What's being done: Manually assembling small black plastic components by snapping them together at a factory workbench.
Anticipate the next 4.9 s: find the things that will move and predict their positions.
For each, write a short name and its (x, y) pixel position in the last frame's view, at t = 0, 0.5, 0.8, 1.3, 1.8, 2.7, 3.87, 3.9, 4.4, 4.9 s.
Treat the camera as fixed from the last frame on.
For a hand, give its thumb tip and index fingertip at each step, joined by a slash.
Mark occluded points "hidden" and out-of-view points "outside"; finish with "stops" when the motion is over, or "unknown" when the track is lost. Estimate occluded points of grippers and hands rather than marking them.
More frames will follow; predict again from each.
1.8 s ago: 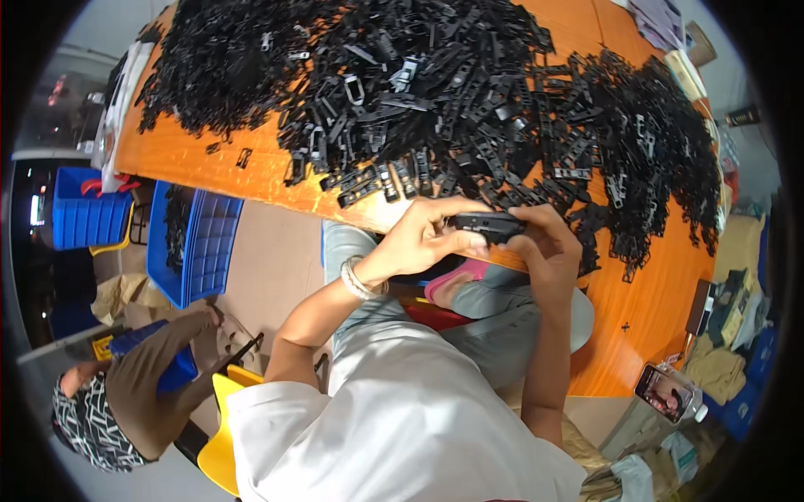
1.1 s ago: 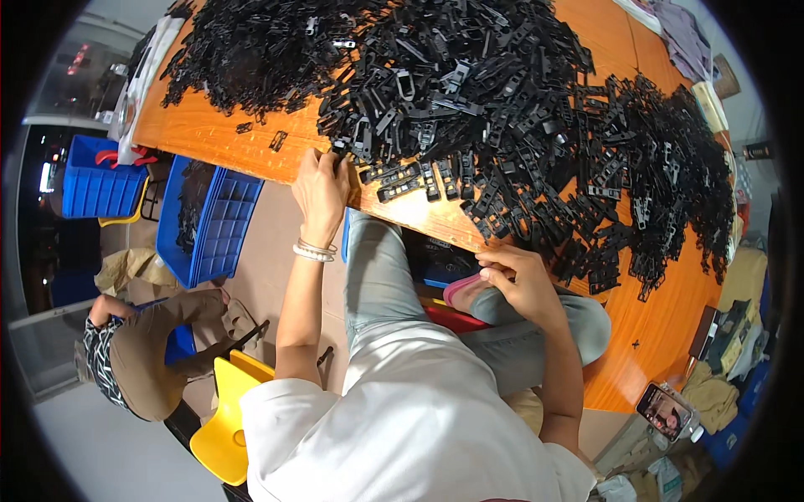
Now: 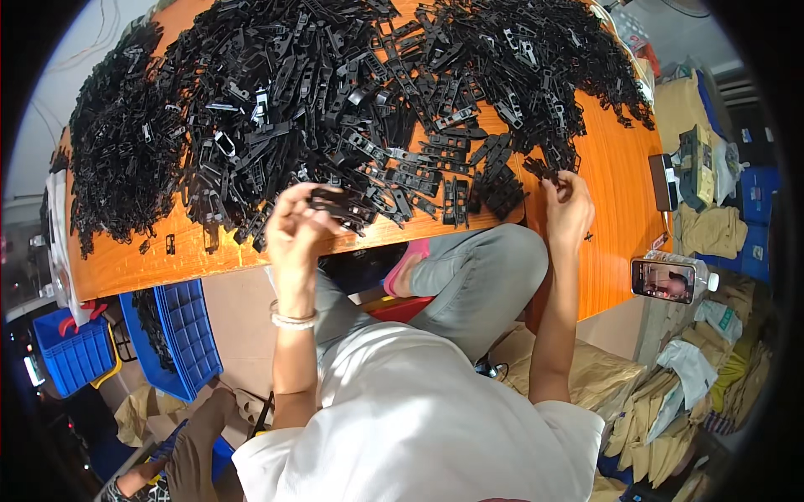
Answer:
small black plastic insert: (327, 201) (407, 226) hidden hidden hidden hidden hidden hidden hidden hidden
black plastic buckle frame: (540, 169) (420, 225) (429, 243) (507, 224) (459, 214) (467, 178) (450, 184) (452, 187) (420, 213) hidden
long black plastic cover: hidden hidden hidden hidden hidden hidden (449, 155) (448, 162) (416, 210) hidden
left hand: (324, 213)/(315, 185) (411, 242)/(410, 208) (421, 258)/(418, 221) (394, 186)/(394, 178) (422, 198)/(428, 220) (436, 114)/(431, 114) (435, 160)/(443, 147) (437, 176)/(445, 160) (408, 236)/(414, 199) (226, 242)/(221, 240)
right hand: (548, 181)/(561, 176) (446, 233)/(434, 222) (443, 252)/(437, 235) (520, 233)/(517, 223) (472, 219)/(471, 215) (480, 191)/(474, 183) (466, 193)/(467, 177) (465, 196)/(465, 180) (441, 217)/(440, 189) (387, 266)/(377, 257)

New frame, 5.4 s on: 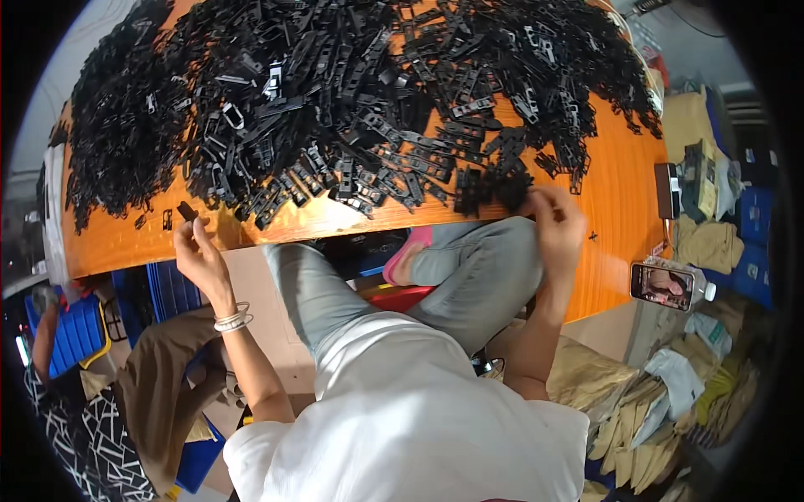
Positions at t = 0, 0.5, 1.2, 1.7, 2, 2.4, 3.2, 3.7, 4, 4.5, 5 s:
small black plastic insert: (187, 212) (323, 194) (434, 219) hidden hidden hidden hidden hidden hidden hidden hidden
black plastic buckle frame: hidden (548, 165) (447, 219) (551, 216) (523, 215) (510, 221) (490, 191) (467, 196) (452, 192) (454, 150) (447, 151)
slotted black plastic strip: hidden hidden hidden hidden hidden hidden (454, 164) (455, 194) (447, 190) (448, 148) (444, 149)
left hand: (197, 220)/(196, 221) (339, 208)/(324, 176) (445, 238)/(448, 210) (414, 208)/(414, 202) (396, 211)/(398, 201) (426, 205)/(427, 199) (453, 150)/(455, 155) (458, 166)/(458, 194) (466, 201)/(464, 194) (470, 162)/(464, 174) outside
right hand: (537, 198)/(534, 191) (561, 175)/(571, 164) (461, 237)/(455, 224) (565, 228)/(556, 225) (538, 226)/(531, 219) (524, 232)/(520, 225) (507, 205)/(506, 197) (493, 201)/(488, 198) (470, 211)/(473, 204) (480, 171)/(480, 149) (473, 159)/(467, 145)

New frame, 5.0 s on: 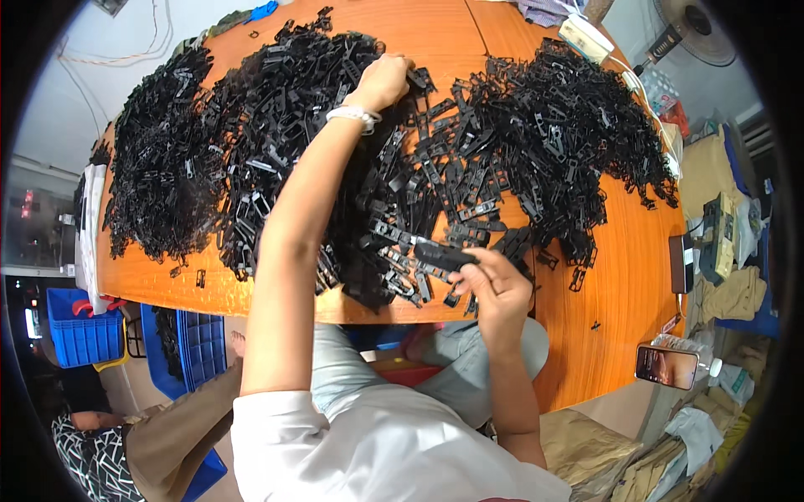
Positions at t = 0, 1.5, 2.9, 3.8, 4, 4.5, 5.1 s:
black plastic buckle frame: (445, 257) (430, 271) hidden hidden hidden hidden hidden
slotted black plastic strip: (442, 256) (428, 271) hidden hidden hidden hidden hidden
long black plastic cover: (418, 79) (434, 238) hidden hidden hidden hidden hidden
small black plastic insert: hidden hidden hidden (346, 270) (418, 302) (438, 314) hidden
black plastic buckle frame: hidden hidden hidden (551, 255) (523, 295) (447, 318) (474, 283)
left hand: (405, 75)/(412, 67) (417, 231)/(439, 240) (246, 248)/(242, 247) (349, 283)/(347, 254) (428, 318)/(431, 290) (449, 337)/(457, 315) (378, 230)/(377, 223)
right hand: (468, 266)/(464, 251) (452, 280)/(451, 259) (393, 336)/(385, 327) (561, 267)/(564, 260) (533, 295)/(534, 286) (460, 337)/(459, 327) (484, 302)/(483, 292)

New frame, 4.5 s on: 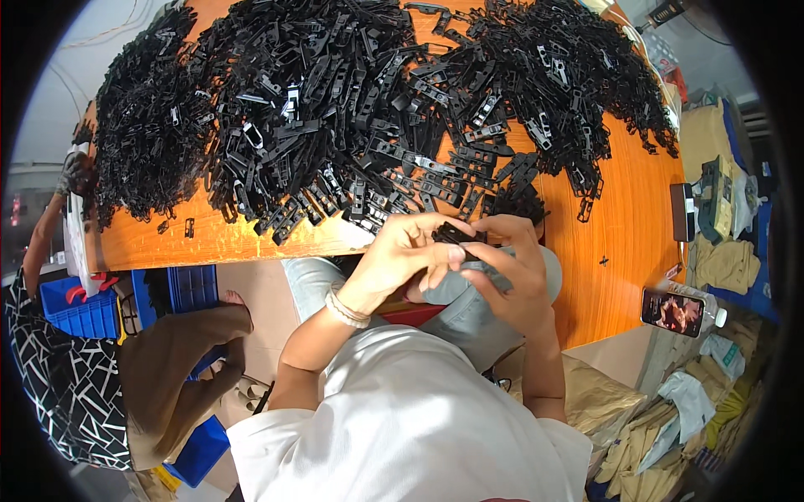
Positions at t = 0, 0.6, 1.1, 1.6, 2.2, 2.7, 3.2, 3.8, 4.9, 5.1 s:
black plastic buckle frame: (459, 238) (485, 202) (454, 197) (444, 202) (473, 190) (482, 183) (461, 195) (456, 198) hidden hidden
long black plastic cover: hidden hidden hidden hidden hidden (403, 125) (442, 160) (450, 191) hidden hidden
left hand: (462, 260)/(468, 237) (379, 152)/(378, 144) (416, 175)/(434, 182) (453, 214)/(452, 215) (415, 134)/(411, 138) (403, 118)/(399, 122) (433, 175)/(446, 152) (435, 202)/(452, 174) (223, 206)/(220, 202) (227, 200)/(225, 194)
right hand: (474, 259)/(474, 246) (496, 221)/(494, 212) (466, 211)/(468, 205) (464, 218)/(465, 200) (498, 201)/(494, 185) (504, 198)/(502, 184) (483, 206)/(483, 189) (482, 205)/(477, 191) (404, 275)/(389, 262) (413, 268)/(401, 257)

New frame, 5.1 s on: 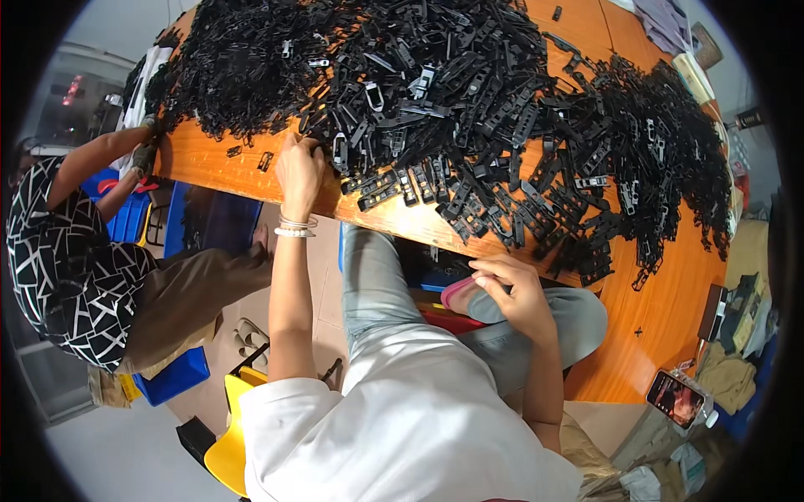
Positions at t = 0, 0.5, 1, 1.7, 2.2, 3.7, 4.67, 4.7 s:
small black plastic insert: hidden (307, 125) (460, 189) (533, 262) hidden hidden hidden hidden
black plastic buckle frame: hidden hidden (637, 288) (543, 267) (577, 245) (563, 218) stops
left hand: (314, 147)/(313, 142) (321, 132)/(305, 122) (458, 207)/(464, 175) (529, 280)/(539, 248) (521, 166)/(512, 164) (541, 199)/(545, 203) (542, 164)/(547, 162) (536, 140)/(544, 135)
right hand: (484, 278)/(476, 263) (618, 272)/(617, 270) (634, 289)/(639, 295) (547, 284)/(551, 272) (578, 262)/(573, 250) (579, 232)/(571, 227) (575, 233)/(572, 219) (579, 232)/(576, 219)

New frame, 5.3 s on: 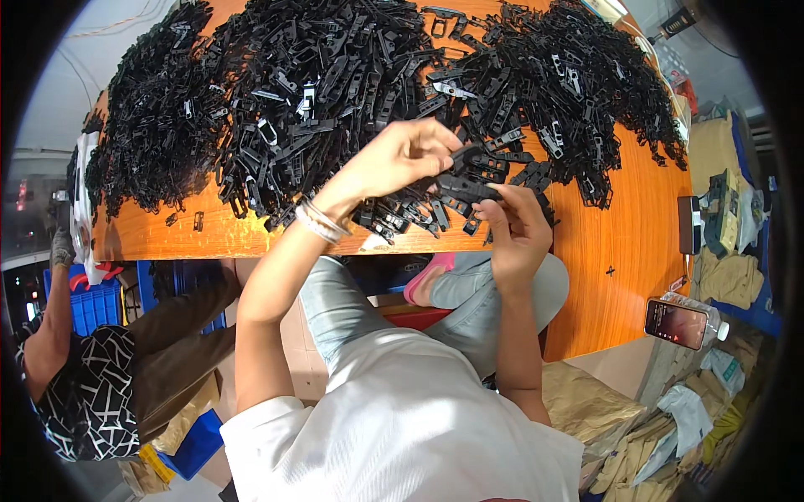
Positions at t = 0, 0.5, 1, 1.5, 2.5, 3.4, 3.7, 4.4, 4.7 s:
black plastic buckle frame: (467, 190) (450, 206) (409, 288) hidden hidden hidden hidden hidden hidden
long black plastic cover: (464, 157) (447, 199) hidden hidden hidden hidden hidden hidden hidden
small black plastic insert: hidden hidden hidden hidden (353, 178) (499, 178) (486, 164) (456, 161) (457, 162)
black plastic buckle frame: hidden hidden hidden hidden (599, 219) (527, 175) (501, 161) (523, 142) (483, 162)
left hand: (449, 159)/(454, 154) (440, 220)/(452, 187) (313, 184)/(315, 184) (232, 182)/(225, 183) (345, 190)/(343, 161) (495, 193)/(489, 167) (488, 185)/(478, 164) (456, 168)/(452, 160) (452, 178)/(457, 161)
right hand: (490, 201)/(494, 186) (469, 214)/(468, 188) (432, 270)/(421, 261) (418, 270)/(414, 260) (614, 228)/(616, 229) (543, 174)/(544, 168) (516, 156)/(521, 161) (546, 135)/(546, 133) (495, 163)/(488, 159)

